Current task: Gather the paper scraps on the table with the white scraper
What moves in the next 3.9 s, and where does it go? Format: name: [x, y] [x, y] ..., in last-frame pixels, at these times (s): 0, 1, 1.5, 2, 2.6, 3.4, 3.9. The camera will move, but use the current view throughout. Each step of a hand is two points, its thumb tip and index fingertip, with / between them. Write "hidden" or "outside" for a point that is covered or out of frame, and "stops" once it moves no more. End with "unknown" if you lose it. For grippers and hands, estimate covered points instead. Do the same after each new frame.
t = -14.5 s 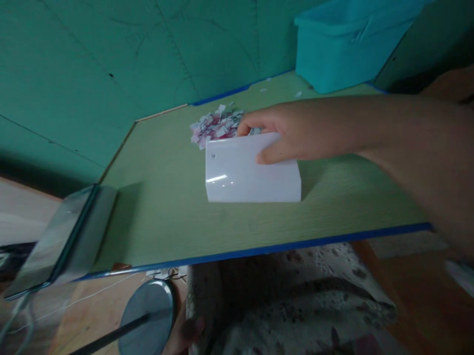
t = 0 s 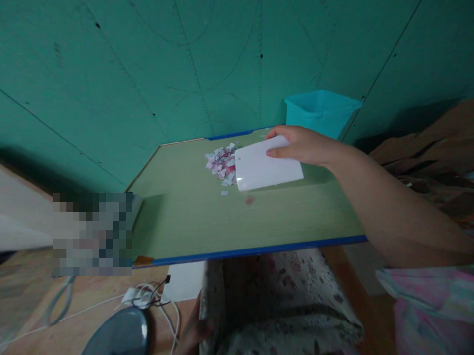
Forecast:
white plastic scraper: [267, 165] [246, 208] [246, 217] [244, 221] [243, 229] [244, 149] [260, 161]
pink paper scrap: [250, 200] [244, 240] [243, 250] [244, 256] hidden hidden hidden
right hand: [268, 156]/[265, 145] [253, 201]/[255, 196] [251, 208]/[256, 202] [250, 212]/[255, 206] [250, 220]/[255, 212] [267, 146]/[259, 133] [270, 149]/[260, 142]

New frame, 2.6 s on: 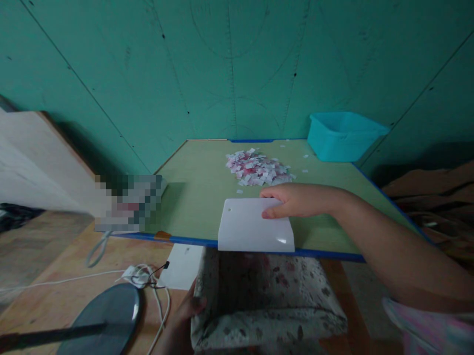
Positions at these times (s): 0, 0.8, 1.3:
white plastic scraper: [256, 225] [267, 155] [279, 168]
left hand: [205, 297]/[202, 280] [207, 303]/[205, 282] [211, 304]/[200, 295]
right hand: [264, 217]/[268, 213] [289, 155]/[284, 143] [291, 159]/[282, 151]

